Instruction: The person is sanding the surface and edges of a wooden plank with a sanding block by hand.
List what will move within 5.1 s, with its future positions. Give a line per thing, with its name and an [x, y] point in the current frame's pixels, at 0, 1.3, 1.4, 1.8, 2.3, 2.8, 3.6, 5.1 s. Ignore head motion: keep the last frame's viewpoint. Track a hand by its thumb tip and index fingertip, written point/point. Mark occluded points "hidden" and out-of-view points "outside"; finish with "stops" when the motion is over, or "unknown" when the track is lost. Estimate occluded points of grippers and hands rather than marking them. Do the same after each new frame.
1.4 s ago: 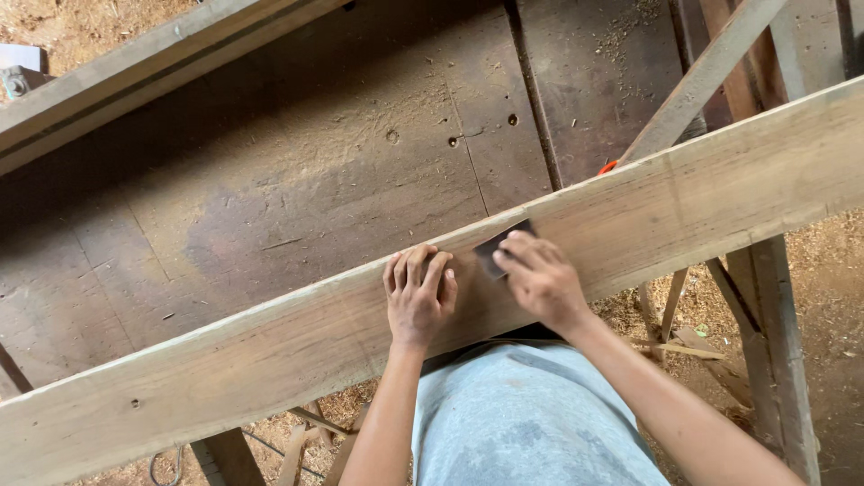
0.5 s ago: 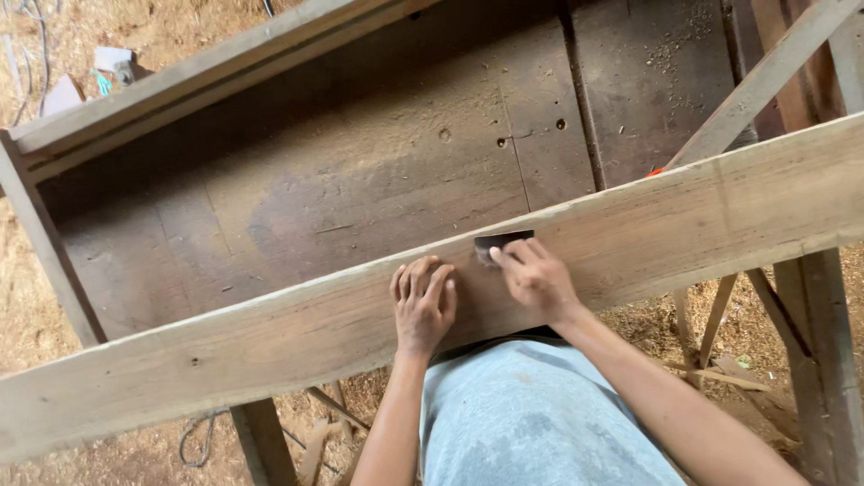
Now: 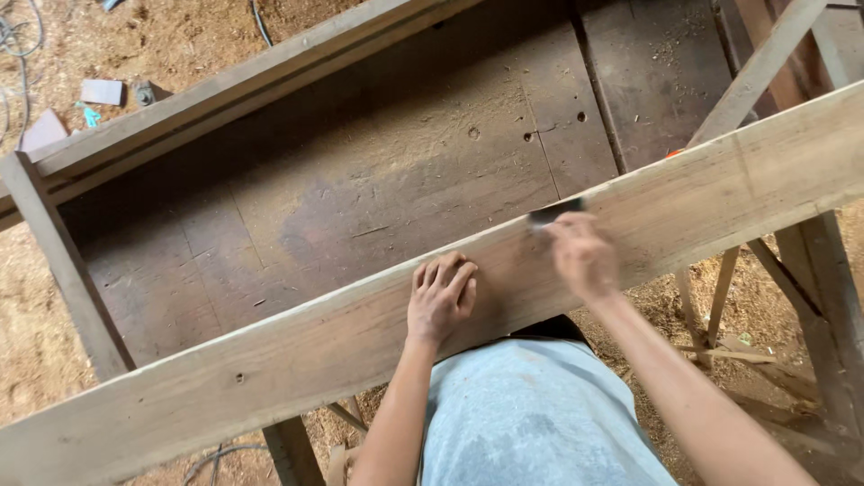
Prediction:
dark sandpaper pad: [556, 217] [541, 219] [549, 215] [518, 230] [491, 238] [531, 207] [548, 206] [553, 225]
left hand: [471, 283]/[471, 268] [459, 275]/[459, 261] [458, 275]/[458, 262] [455, 275]/[456, 261] [451, 278]/[452, 263] [449, 279]/[450, 264] [452, 274]/[451, 265] [466, 276]/[469, 262]
right hand: [551, 243]/[541, 233] [519, 250]/[535, 224] [532, 238]/[539, 223] [511, 246]/[509, 251] [498, 254]/[499, 253] [511, 234]/[506, 233] [529, 227]/[526, 250] [545, 246]/[539, 247]

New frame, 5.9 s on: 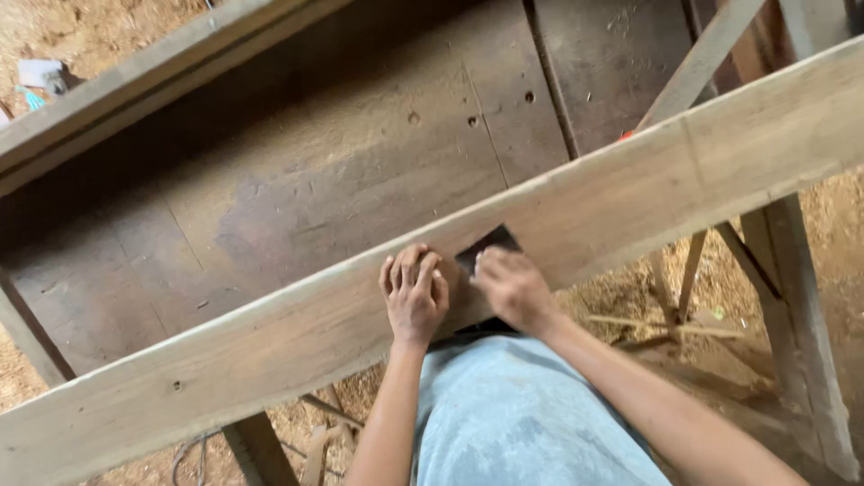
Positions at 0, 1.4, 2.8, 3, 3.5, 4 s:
dark sandpaper pad: [489, 252] [507, 234] [491, 249] [529, 204] [514, 235] [507, 274]
right hand: [500, 276]/[491, 271] [510, 258]/[505, 260] [497, 267]/[493, 268] [525, 241]/[512, 249] [510, 252]/[504, 263] [501, 291]/[505, 292]

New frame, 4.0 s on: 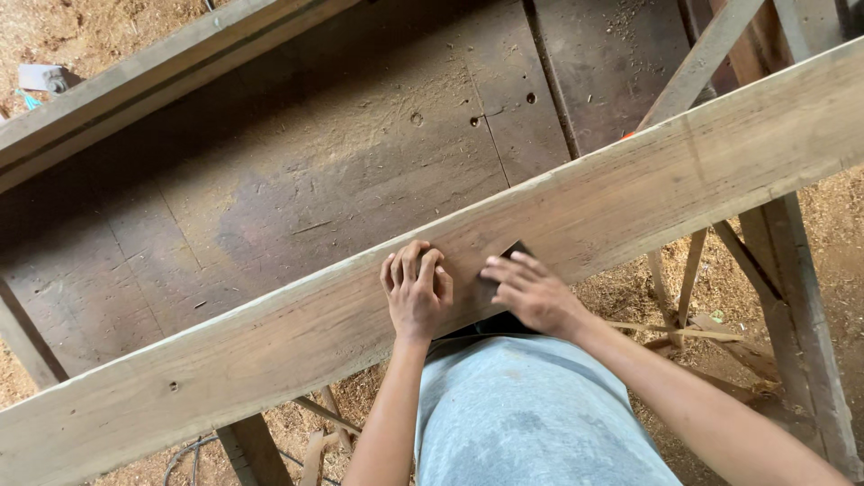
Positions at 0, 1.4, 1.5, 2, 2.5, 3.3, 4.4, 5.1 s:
dark sandpaper pad: [506, 267] [523, 229] [511, 259] [515, 263] [507, 251] [497, 220] [457, 234] [459, 230]
left hand: [439, 270]/[437, 256] [450, 271]/[446, 253] [455, 273]/[449, 249] [456, 271]/[454, 251] [458, 273]/[456, 252] [460, 273]/[457, 254] [395, 287]/[392, 264] [380, 291]/[378, 271]
right hand: [501, 285]/[504, 286] [515, 262]/[514, 262] [504, 286]/[502, 286] [509, 294]/[503, 285] [503, 281]/[499, 273] [499, 255]/[493, 235] [458, 241]/[456, 236] [435, 249]/[441, 236]

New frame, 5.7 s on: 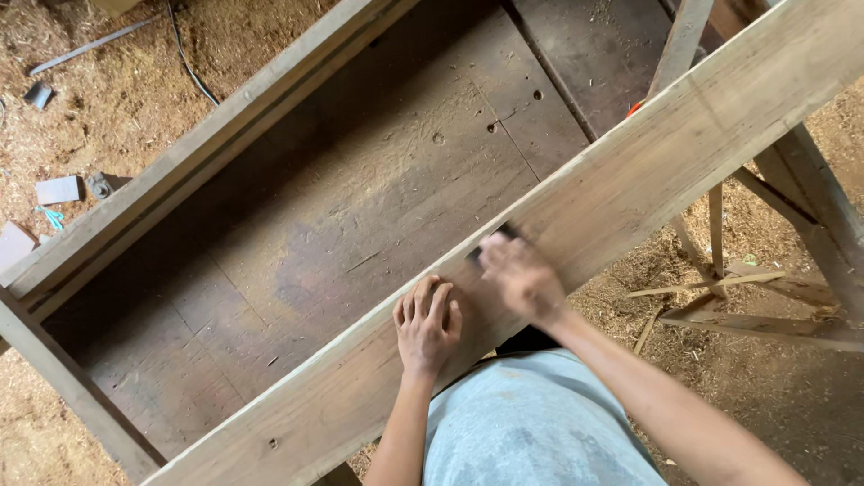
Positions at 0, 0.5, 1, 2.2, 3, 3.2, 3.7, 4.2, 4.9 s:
dark sandpaper pad: [495, 247] [538, 220] [528, 226] [523, 292] [599, 250] [567, 270] [629, 235] [645, 229] [599, 257]
left hand: [453, 305]/[445, 285] [450, 300]/[444, 292] [451, 300]/[446, 291] [476, 315]/[472, 289] [498, 326]/[493, 296] [510, 322]/[498, 290] [518, 318]/[507, 289] [517, 315]/[506, 288] [497, 320]/[490, 298]
right hand: [493, 267]/[484, 249] [513, 252]/[510, 239] [523, 248]/[524, 234] [523, 311]/[513, 303] [577, 273]/[580, 254] [560, 303]/[552, 287] [608, 263]/[596, 254] [623, 254]/[622, 235] [571, 280]/[573, 266]

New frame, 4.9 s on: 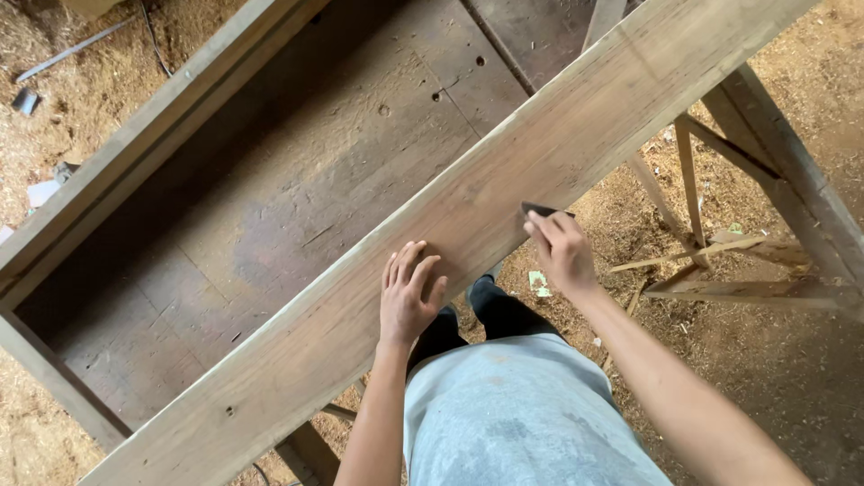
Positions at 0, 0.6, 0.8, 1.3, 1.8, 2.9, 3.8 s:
dark sandpaper pad: [544, 213] [517, 237] [509, 245] [488, 263] [450, 283] [430, 286] [425, 289]
left hand: [443, 280]/[435, 258] [424, 284]/[422, 263] [424, 282]/[421, 260] [409, 281]/[420, 261] [372, 286]/[380, 269] [353, 309]/[354, 293] [320, 330]/[324, 312]
right hand: [517, 237]/[521, 225] [501, 244]/[504, 255] [502, 249]/[505, 263] [475, 266]/[477, 281] [443, 284]/[454, 298] [418, 287]/[430, 297] [400, 307]/[400, 314]

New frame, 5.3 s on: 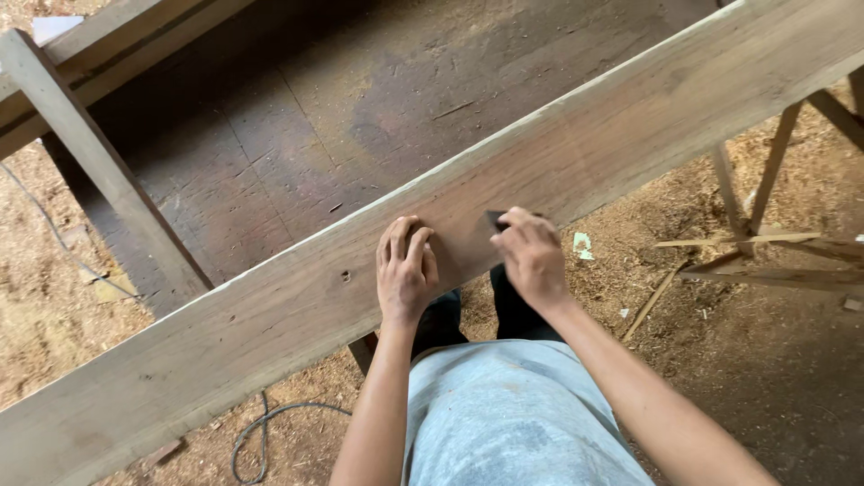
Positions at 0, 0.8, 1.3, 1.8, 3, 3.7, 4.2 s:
dark sandpaper pad: [508, 221] [527, 218] [479, 255] [480, 231] [475, 174] [448, 177] [432, 223]
left hand: [424, 248]/[427, 231] [426, 250]/[428, 234] [427, 251]/[429, 234] [430, 250]/[429, 234] [417, 235]/[408, 214] [400, 246]/[391, 223] [393, 245]/[387, 228]
right hand: [485, 248]/[488, 247] [499, 246]/[497, 237] [485, 258]/[481, 256] [476, 253]/[466, 247] [474, 212]/[462, 201] [452, 220]/[440, 211] [445, 244]/[428, 243]

